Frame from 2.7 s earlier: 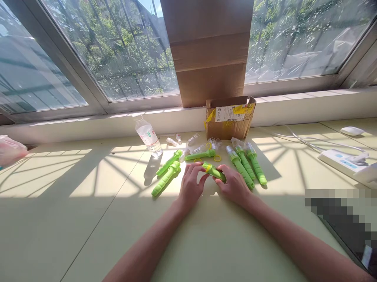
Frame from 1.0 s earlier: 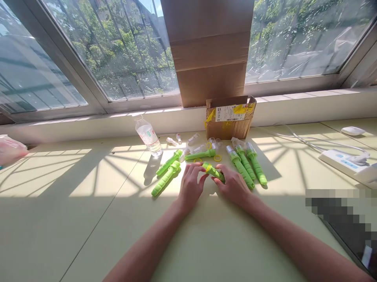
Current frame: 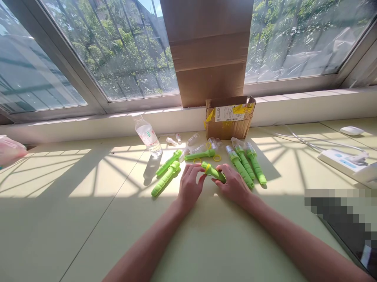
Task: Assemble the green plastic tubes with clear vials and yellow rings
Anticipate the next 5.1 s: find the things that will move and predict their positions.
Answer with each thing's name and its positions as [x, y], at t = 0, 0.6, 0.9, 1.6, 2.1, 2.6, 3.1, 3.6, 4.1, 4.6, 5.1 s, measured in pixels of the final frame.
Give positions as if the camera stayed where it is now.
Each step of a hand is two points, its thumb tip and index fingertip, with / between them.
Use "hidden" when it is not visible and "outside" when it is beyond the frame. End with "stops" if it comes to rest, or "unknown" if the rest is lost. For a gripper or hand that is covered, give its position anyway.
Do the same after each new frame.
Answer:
right hand: [217, 178]/[216, 173] [216, 176]/[216, 176] [217, 178]/[215, 174] [215, 178]/[216, 175] [216, 178]/[217, 174] [215, 177]/[218, 178] [215, 178]/[217, 181] [214, 177]/[217, 182] [215, 177]/[218, 182] [217, 173]/[218, 176] [218, 173]/[219, 174]

